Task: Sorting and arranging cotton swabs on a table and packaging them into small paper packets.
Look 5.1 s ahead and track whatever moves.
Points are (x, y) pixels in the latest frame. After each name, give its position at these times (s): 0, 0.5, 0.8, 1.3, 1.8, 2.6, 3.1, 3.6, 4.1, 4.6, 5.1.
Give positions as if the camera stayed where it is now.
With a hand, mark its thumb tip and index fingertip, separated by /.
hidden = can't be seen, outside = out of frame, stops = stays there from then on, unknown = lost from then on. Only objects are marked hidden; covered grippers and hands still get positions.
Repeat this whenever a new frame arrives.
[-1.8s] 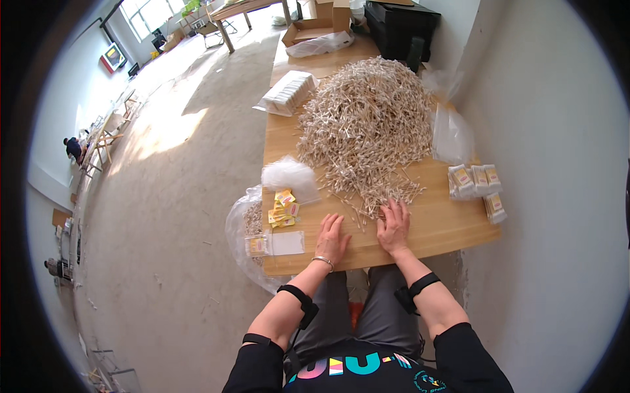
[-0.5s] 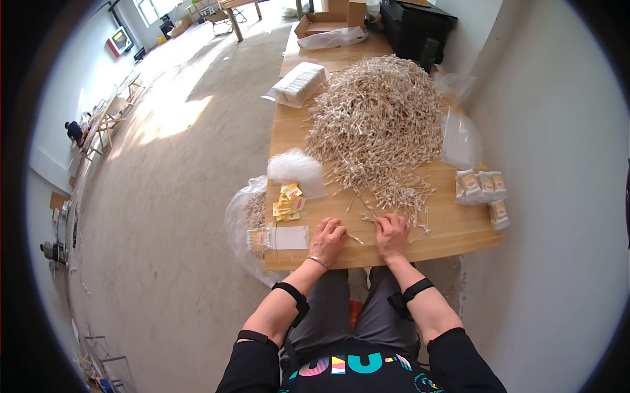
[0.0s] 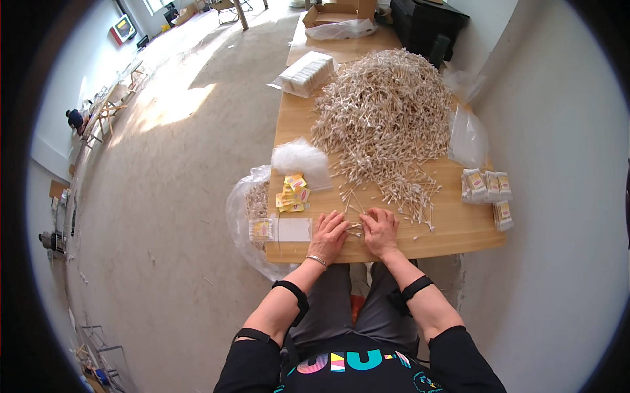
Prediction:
small bunch of cotton swabs: (354, 227) (358, 229) (358, 229) (359, 234) (352, 230) (354, 227) (359, 229) (352, 225) (352, 227) (356, 229) (335, 232)
left hand: (345, 234)/(347, 222) (347, 233)/(348, 226) (346, 231)/(347, 227) (347, 237)/(350, 233) (348, 236)/(345, 216) (351, 236)/(347, 217) (349, 234)/(350, 223) (349, 236)/(348, 221) (356, 246)/(348, 220) (360, 242)/(349, 211) (326, 231)/(317, 212)
right hand: (364, 224)/(362, 216) (377, 224)/(376, 210) (373, 234)/(372, 223) (386, 214)/(387, 211) (361, 216)/(358, 212) (361, 219)/(358, 215) (384, 211)/(385, 208) (351, 221)/(354, 209) (367, 224)/(367, 210) unknown

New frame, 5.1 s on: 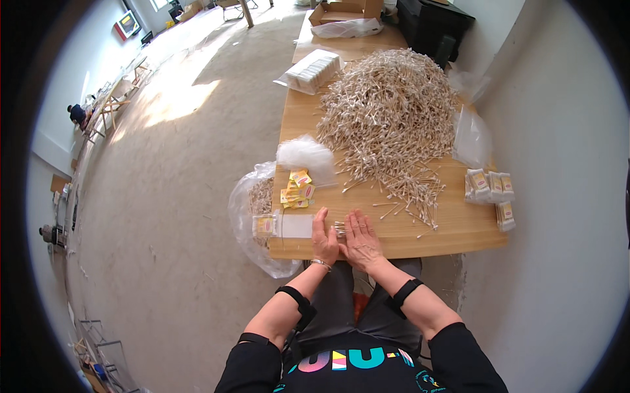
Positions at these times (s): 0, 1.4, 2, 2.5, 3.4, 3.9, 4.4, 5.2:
left hand: (331, 228)/(324, 209) (325, 222)/(322, 208) (324, 216)/(324, 203) (320, 214)/(322, 203) (322, 211)/(325, 200) (323, 210)/(326, 199) (322, 211)/(325, 200) (334, 237)/(332, 220)
right hand: (343, 242)/(352, 214) (349, 229)/(361, 203) (341, 232)/(349, 207) (339, 240)/(346, 211) (342, 235)/(353, 209) (346, 231)/(355, 206) (345, 218)/(355, 196) (336, 246)/(352, 210)

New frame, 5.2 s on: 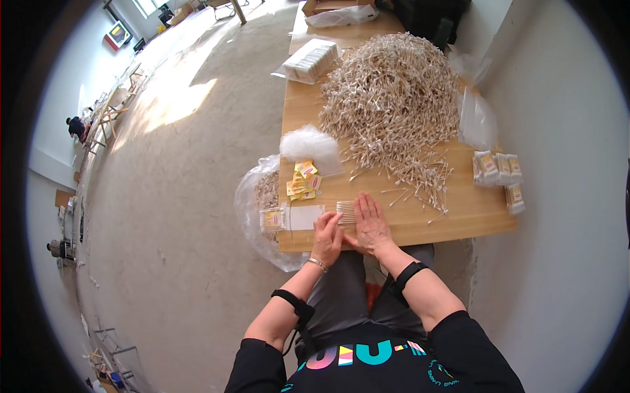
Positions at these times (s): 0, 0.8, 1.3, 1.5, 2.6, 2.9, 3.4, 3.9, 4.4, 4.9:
small bunch of cotton swabs: (348, 212) (346, 211) (345, 211) (345, 211) (345, 211) (346, 211) (347, 211) (347, 212) (340, 219) (312, 219)
left hand: (341, 228)/(337, 210) (356, 243)/(348, 219) (358, 241)/(347, 218) (358, 241)/(347, 219) (359, 230)/(345, 208) (358, 227)/(344, 206) (348, 227)/(342, 203) (347, 225)/(343, 205) (331, 212)/(328, 197) (299, 209)/(300, 197)

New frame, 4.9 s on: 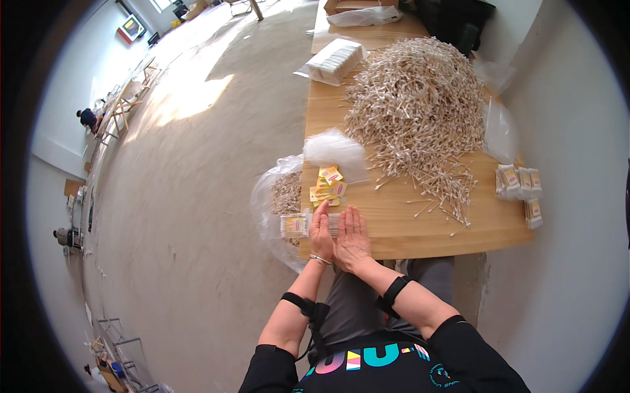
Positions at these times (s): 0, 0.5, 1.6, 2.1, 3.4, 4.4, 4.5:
small bunch of cotton swabs: (335, 225) (320, 224) (315, 221) hidden hidden hidden hidden
small bunch of cotton swabs: hidden hidden hidden hidden (403, 193) (387, 210) (387, 211)
left hand: (322, 215)/(323, 202) (288, 215)/(274, 206) (289, 207)/(300, 203) (292, 210)/(300, 204) (379, 222)/(378, 206) (373, 219)/(375, 207) (374, 219)/(376, 208)
right hand: (330, 241)/(344, 212) (314, 242)/(334, 211) (305, 227)/(321, 202) (294, 230)/(303, 203) (417, 200)/(422, 184) (402, 210)/(400, 203) (401, 210)/(400, 203)

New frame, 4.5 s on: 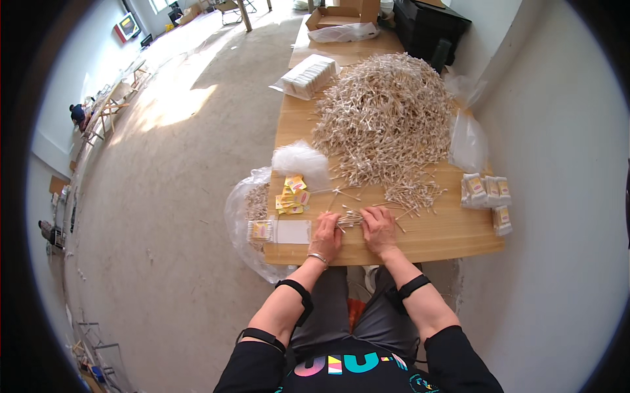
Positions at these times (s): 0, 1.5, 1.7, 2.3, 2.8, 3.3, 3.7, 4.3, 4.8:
small bunch of cotton swabs: (350, 220) (354, 228) (340, 225) (343, 229) (351, 233) (347, 232) (349, 234) (351, 225) (348, 232)
left hand: (338, 228)/(340, 217) (342, 231)/(346, 224) (341, 229)/(336, 210) (343, 232)/(332, 206) (351, 240)/(347, 223) (351, 238)/(345, 216) (351, 240)/(347, 219) (356, 246)/(343, 214) (345, 237)/(341, 216)
right hand: (365, 219)/(363, 213) (375, 220)/(372, 217) (347, 221)/(348, 218) (352, 207)/(350, 206) (401, 229)/(410, 225) (355, 220)/(353, 220) (359, 221)/(362, 210) (370, 225)/(372, 213) (360, 230)/(364, 213)

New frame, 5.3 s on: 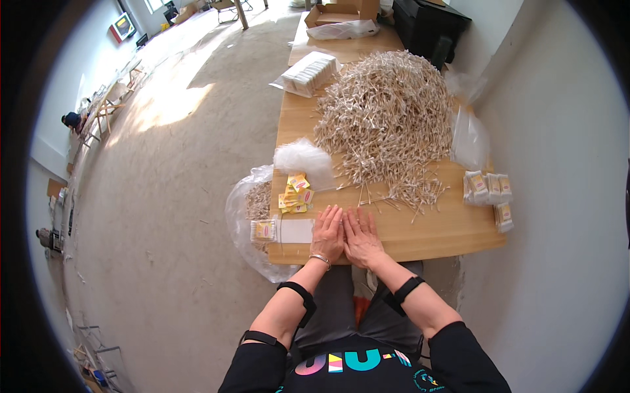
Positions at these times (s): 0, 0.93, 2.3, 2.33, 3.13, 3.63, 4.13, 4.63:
left hand: (339, 225)/(340, 210) (340, 225)/(340, 209) (324, 216)/(326, 204) stops
right hand: (343, 238)/(348, 213) (354, 217)/(355, 215) (356, 230)/(366, 207) (358, 227)/(367, 206) (338, 240)/(350, 210) (331, 251)/(346, 219) (330, 253)/(343, 222) (356, 220)/(365, 200)

